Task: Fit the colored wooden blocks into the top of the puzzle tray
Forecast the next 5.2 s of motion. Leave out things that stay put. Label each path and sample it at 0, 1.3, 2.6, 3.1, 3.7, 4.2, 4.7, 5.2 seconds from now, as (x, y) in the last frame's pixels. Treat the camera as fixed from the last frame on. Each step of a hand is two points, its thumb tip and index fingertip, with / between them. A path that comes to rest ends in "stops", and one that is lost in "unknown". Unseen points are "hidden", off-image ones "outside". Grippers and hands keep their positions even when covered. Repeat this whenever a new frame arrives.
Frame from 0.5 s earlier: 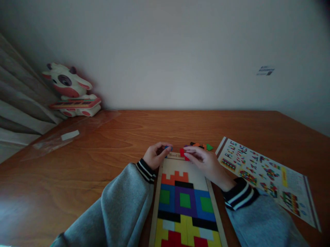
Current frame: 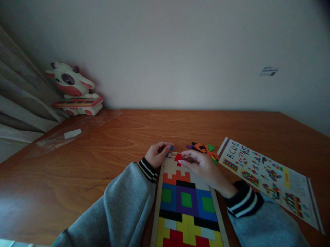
red wooden block: (178, 159) (168, 170) stops
green wooden block: (213, 159) (212, 163) (201, 170) (200, 183) (203, 184) stops
right hand: (181, 162)/(179, 156) (206, 157)/(209, 150) (205, 171)/(202, 176) (200, 182)/(199, 180) (206, 179)/(207, 178) (207, 149)/(207, 143) (211, 148)/(209, 144) (199, 154)/(198, 151)

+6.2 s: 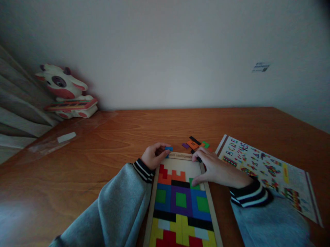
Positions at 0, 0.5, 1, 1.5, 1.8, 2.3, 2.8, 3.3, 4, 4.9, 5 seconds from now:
black wooden bar: (196, 156) (197, 158) (199, 172) (201, 183) stops
orange U-shaped block: hidden hidden hidden hidden hidden (201, 146) (201, 146) (203, 147) (197, 151) (183, 167) (183, 166)
right hand: (193, 185)/(195, 163) (199, 163)/(191, 152) (196, 178)/(195, 166) (195, 173)/(200, 172) (193, 177)/(197, 168) (193, 164)/(197, 165) (199, 151)/(197, 144) (204, 149)/(200, 143) (202, 145)/(197, 146) (187, 167)/(186, 165) (187, 165)/(183, 162)

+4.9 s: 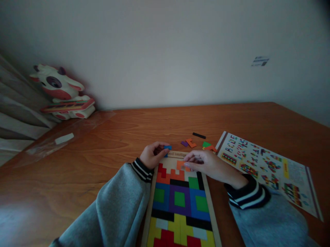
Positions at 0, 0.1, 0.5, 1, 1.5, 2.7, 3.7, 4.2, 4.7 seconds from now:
orange U-shaped block: (182, 165) (182, 164) (171, 170) (172, 171) (191, 141) (198, 144) stops
yellow wooden block: (207, 153) (207, 153) (207, 153) (207, 153) (207, 153) (207, 153) (210, 150) (194, 154) (189, 165)
orange U-shaped block: (210, 149) (210, 149) (210, 149) (210, 149) hidden (210, 146) (205, 142) stops
right hand: (186, 165)/(185, 163) (186, 164)/(182, 161) (177, 169)/(173, 168) (179, 169)/(174, 168) (197, 143)/(195, 141) (205, 149)/(206, 143) (207, 154)/(209, 150) (193, 158)/(190, 157) (189, 163)/(183, 156)

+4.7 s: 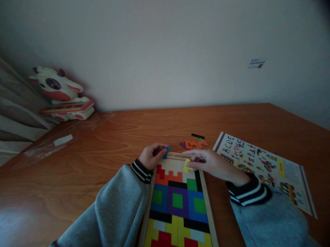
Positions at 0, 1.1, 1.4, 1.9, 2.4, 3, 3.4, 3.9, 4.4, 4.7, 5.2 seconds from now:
yellow wooden block: (188, 165) (185, 176) stops
orange U-shaped block: (203, 143) (203, 143) (203, 143) (203, 146) (204, 147) (196, 150) (184, 163) (181, 164) (181, 168) stops
right hand: (187, 164)/(181, 157) (189, 155)/(188, 158) (205, 143)/(204, 143) (200, 147)/(199, 144) (200, 149)/(202, 143) (198, 147)/(199, 145) (186, 162)/(182, 161) (184, 163)/(185, 163) (183, 165)/(183, 167) (184, 161)/(185, 164) (198, 147)/(198, 141)

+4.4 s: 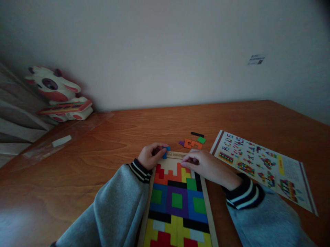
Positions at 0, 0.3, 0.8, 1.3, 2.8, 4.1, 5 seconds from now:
blue wooden block: (166, 151) (167, 151) (167, 152) (167, 151) (166, 151) (167, 151) (192, 156)
orange U-shaped block: (197, 145) (197, 145) (197, 145) (199, 145) (167, 165) (171, 171) (171, 171)
right hand: (182, 164)/(182, 166) (183, 160)/(184, 163) (197, 145)/(197, 140) (202, 146)/(199, 142) (168, 162)/(168, 163) (193, 145)/(192, 142) (194, 151)/(193, 151)

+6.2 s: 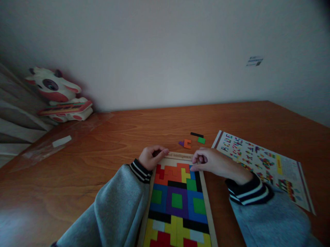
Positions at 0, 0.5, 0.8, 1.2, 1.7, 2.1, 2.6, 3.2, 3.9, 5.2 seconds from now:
black wooden bar: (197, 134) (195, 134) (195, 136) (196, 138) (189, 144) (183, 161) (189, 163) (190, 165) stops
green wooden block: (202, 141) (202, 141) (202, 141) (202, 141) (202, 141) (202, 141) (204, 143) (205, 146) (200, 146) (160, 149)
left hand: (168, 151)/(168, 155) (176, 173)/(182, 164) (178, 179)/(185, 176) (177, 174)/(182, 170) (170, 159)/(174, 158) (170, 159)/(174, 156) (169, 159)/(173, 157) (162, 158)/(167, 153) (160, 167)/(165, 159) (163, 149)/(162, 150)
right hand: (191, 168)/(194, 165) (196, 141)/(193, 137) (196, 139)/(193, 136) (195, 138)/(193, 134) (188, 145)/(187, 141) (180, 159)/(179, 159) (190, 161)/(188, 149) (202, 149)/(202, 142) (202, 147)/(201, 144) (190, 143)/(187, 137)

